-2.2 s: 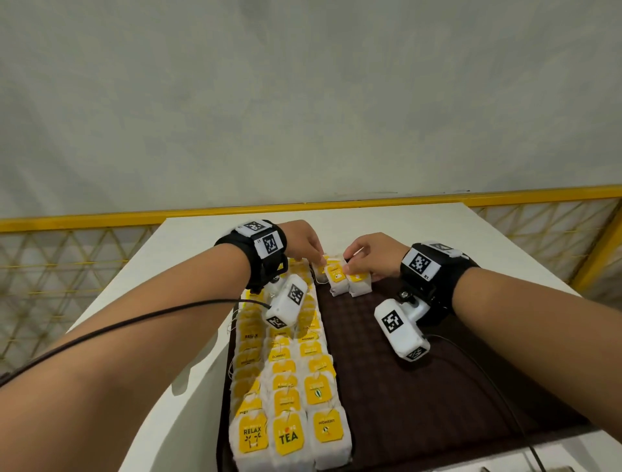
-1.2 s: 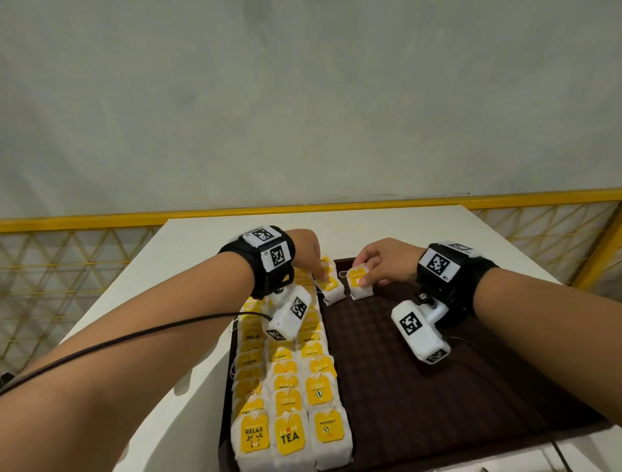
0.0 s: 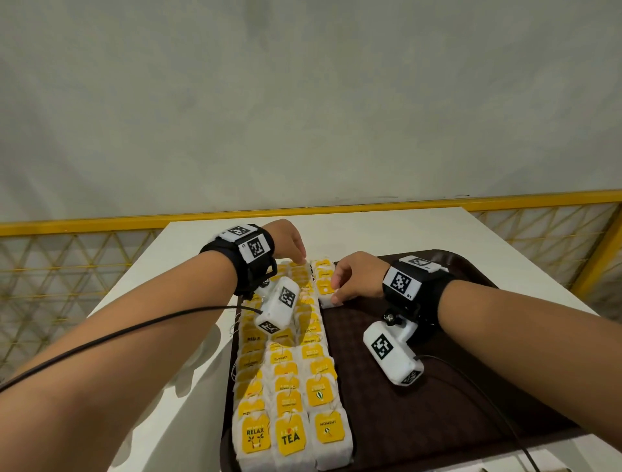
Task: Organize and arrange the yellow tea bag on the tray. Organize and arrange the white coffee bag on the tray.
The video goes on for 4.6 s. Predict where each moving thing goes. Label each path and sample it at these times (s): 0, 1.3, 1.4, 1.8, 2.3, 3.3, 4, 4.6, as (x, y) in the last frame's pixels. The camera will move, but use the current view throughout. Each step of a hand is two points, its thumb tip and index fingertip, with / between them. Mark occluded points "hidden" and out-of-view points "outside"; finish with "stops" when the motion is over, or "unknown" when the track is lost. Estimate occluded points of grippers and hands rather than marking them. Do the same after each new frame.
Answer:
bunch of white coffee sachets: hidden hidden hidden hidden outside outside outside (322, 465)
left hand: (305, 259)/(303, 255) (328, 279)/(317, 272) (323, 272)/(315, 267) (309, 251)/(307, 250) (329, 244)/(334, 241) outside outside outside
right hand: (329, 302)/(334, 291) (338, 278)/(329, 272) (337, 277)/(329, 271) (332, 289)/(335, 275) (343, 292)/(339, 284) outside outside outside

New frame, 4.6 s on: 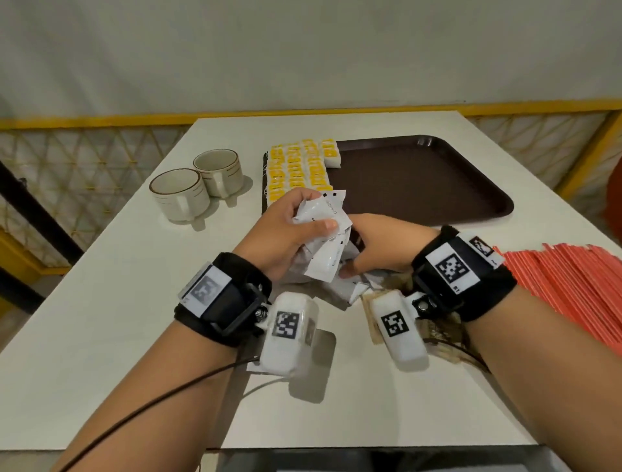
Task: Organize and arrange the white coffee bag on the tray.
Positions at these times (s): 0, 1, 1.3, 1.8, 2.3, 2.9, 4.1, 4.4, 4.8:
bunch of white coffee sachets: (323, 236) (313, 185) (324, 148) (332, 212) (336, 217) (319, 195) (316, 210) (329, 209) (334, 218)
small bunch of white coffee sachets: (354, 277) (370, 163) (370, 147) (384, 201) (399, 227) (386, 229) (390, 215) (375, 228) (377, 238)
left hand: (335, 223)/(327, 202) (319, 168)/(309, 148) (329, 125)/(320, 110) (337, 192)/(337, 176) (340, 197)/(335, 181) (320, 184)/(323, 172) (325, 199)/(317, 176) (330, 186)/(335, 179) (337, 195)/(350, 190)
right hand: (334, 273)/(322, 235) (362, 154)/(360, 135) (365, 135)/(361, 125) (379, 185)/(374, 168) (364, 184)/(371, 199) (350, 210)/(345, 198) (367, 187)/(357, 188) (351, 208)/(341, 204) (347, 217)/(342, 195)

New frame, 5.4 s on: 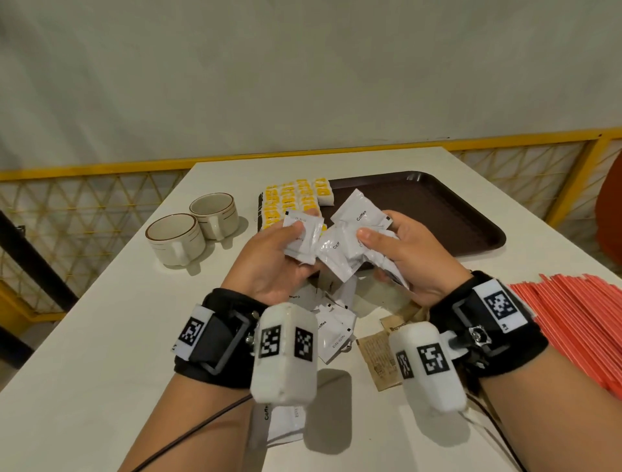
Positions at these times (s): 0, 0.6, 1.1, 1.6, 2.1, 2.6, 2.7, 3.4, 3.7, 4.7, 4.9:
bunch of white coffee sachets: (303, 236) (244, 226) (274, 236) (295, 230) (306, 241) (296, 236) (293, 233) (313, 238) (307, 239) (293, 245) (296, 248)
small bunch of white coffee sachets: (365, 234) (371, 225) (370, 227) (368, 226) (370, 224) (370, 223) (371, 223) (367, 228) (381, 217) (355, 238) (359, 232)
left hand: (305, 224)/(320, 212) (248, 213)/(254, 192) (281, 198)/(282, 210) (323, 260)/(309, 214) (316, 250)/(328, 228) (317, 243)/(331, 225) (315, 241)/(322, 227) (342, 226)/(348, 220) (324, 226)/(333, 214) (319, 235)/(317, 225) (322, 232)/(323, 229)
right hand: (358, 231)/(355, 225) (369, 219)/(364, 219) (369, 219)/(362, 220) (365, 220)/(354, 218) (368, 218)/(359, 217) (370, 216)/(362, 216) (369, 216)/(364, 217) (359, 223)/(352, 224) (376, 213)/(370, 215) (352, 233)/(343, 235) (358, 228)/(349, 229)

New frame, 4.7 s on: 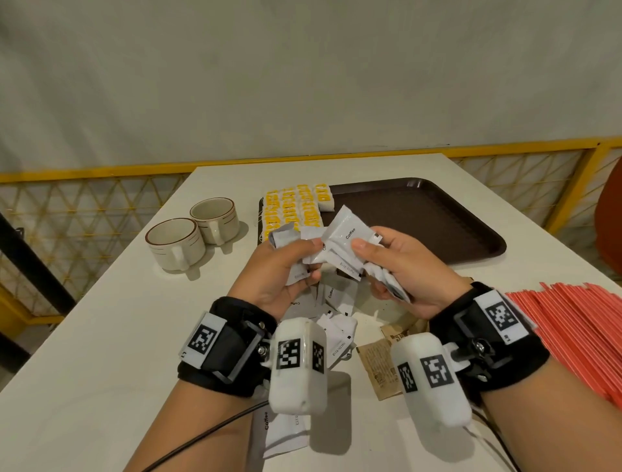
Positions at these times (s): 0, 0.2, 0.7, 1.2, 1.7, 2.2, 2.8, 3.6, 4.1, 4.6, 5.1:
bunch of white coffee sachets: (294, 251) (297, 254) (315, 257) (300, 254) (306, 255) (293, 254) (324, 276) (303, 257) (295, 252) (309, 250) (338, 268)
small bunch of white coffee sachets: (356, 245) (360, 239) (355, 257) (356, 246) (366, 236) (367, 232) (367, 273) (373, 269) (398, 267) (369, 291) (379, 284)
left hand: (320, 241)/(318, 231) (323, 239)/(324, 235) (300, 225)/(336, 238) (318, 252)/(337, 233) (336, 243)/(337, 233) (320, 242)/(318, 230) (331, 231)/(361, 255) (326, 244)/(324, 232) (319, 243)/(311, 228) (332, 237)/(328, 223) (373, 267)/(370, 259)
right hand: (353, 240)/(344, 241) (359, 235)/(350, 235) (345, 254)/(349, 254) (351, 245)/(348, 242) (363, 233)/(360, 236) (361, 229)/(353, 231) (348, 248)/(334, 258) (351, 250)/(348, 228) (366, 231)/(367, 217) (336, 261)/(335, 261) (357, 235)/(346, 236)

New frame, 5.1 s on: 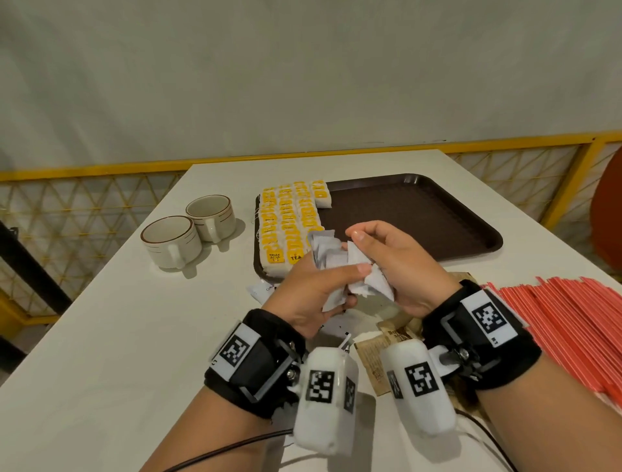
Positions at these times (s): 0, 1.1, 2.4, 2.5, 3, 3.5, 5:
bunch of white coffee sachets: (335, 265) (313, 263) (313, 255) (322, 258) (328, 259) (327, 265) (331, 262)
small bunch of white coffee sachets: (376, 280) (368, 252) hidden hidden hidden hidden hidden
left hand: (370, 263)/(367, 255) (326, 228)/(334, 237) (303, 213)/(339, 228) (308, 215)/(354, 227) (302, 215)/(356, 239) (300, 217)/(349, 237) (363, 272)/(362, 246)
right hand: (354, 232)/(343, 233) (376, 250)/(365, 238) (319, 292)/(302, 215) (327, 317)/(302, 212) (323, 299)/(298, 228) (323, 306)/(299, 241) (349, 266)/(338, 244)

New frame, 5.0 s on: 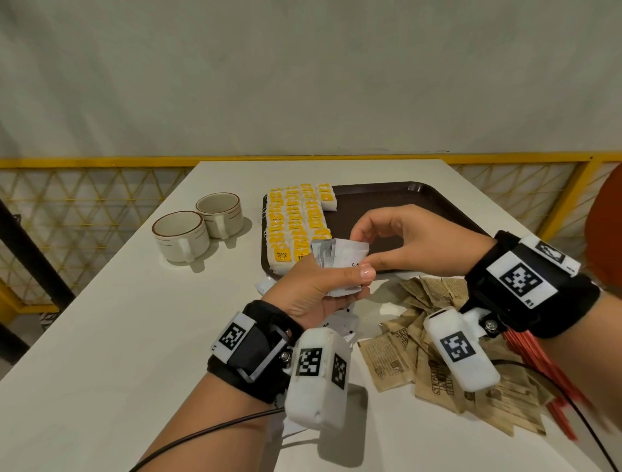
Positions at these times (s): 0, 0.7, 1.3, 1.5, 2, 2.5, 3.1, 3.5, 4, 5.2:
bunch of white coffee sachets: (341, 263) (340, 265) (332, 262) (318, 237) (307, 178) (300, 166) (300, 171) (299, 171) (312, 172) (338, 169)
white coffee sachet: (350, 254) (349, 256) (370, 225) (392, 187) (371, 178) (346, 194) (342, 194) (342, 195) (343, 181) hidden
white coffee sachet: hidden hidden hidden hidden hidden hidden hidden hidden (319, 167) (351, 197)
left hand: (371, 273)/(370, 248) (372, 276)/(375, 255) (354, 237)/(368, 245) (347, 227)/(343, 225) (327, 174)/(328, 177) (321, 162)/(321, 166) (319, 165)/(319, 170) (318, 166)/(317, 171) (334, 179)/(335, 173) (338, 181)/(337, 183)
right hand: (358, 267)/(349, 245) (357, 262)/(351, 246) (380, 228)/(370, 223) (398, 184)/(397, 176) (374, 177)/(376, 170) (350, 190)/(351, 185) (343, 199)/(356, 195) (341, 198)/(355, 200) (327, 173)/(318, 162) (354, 196)/(356, 189)

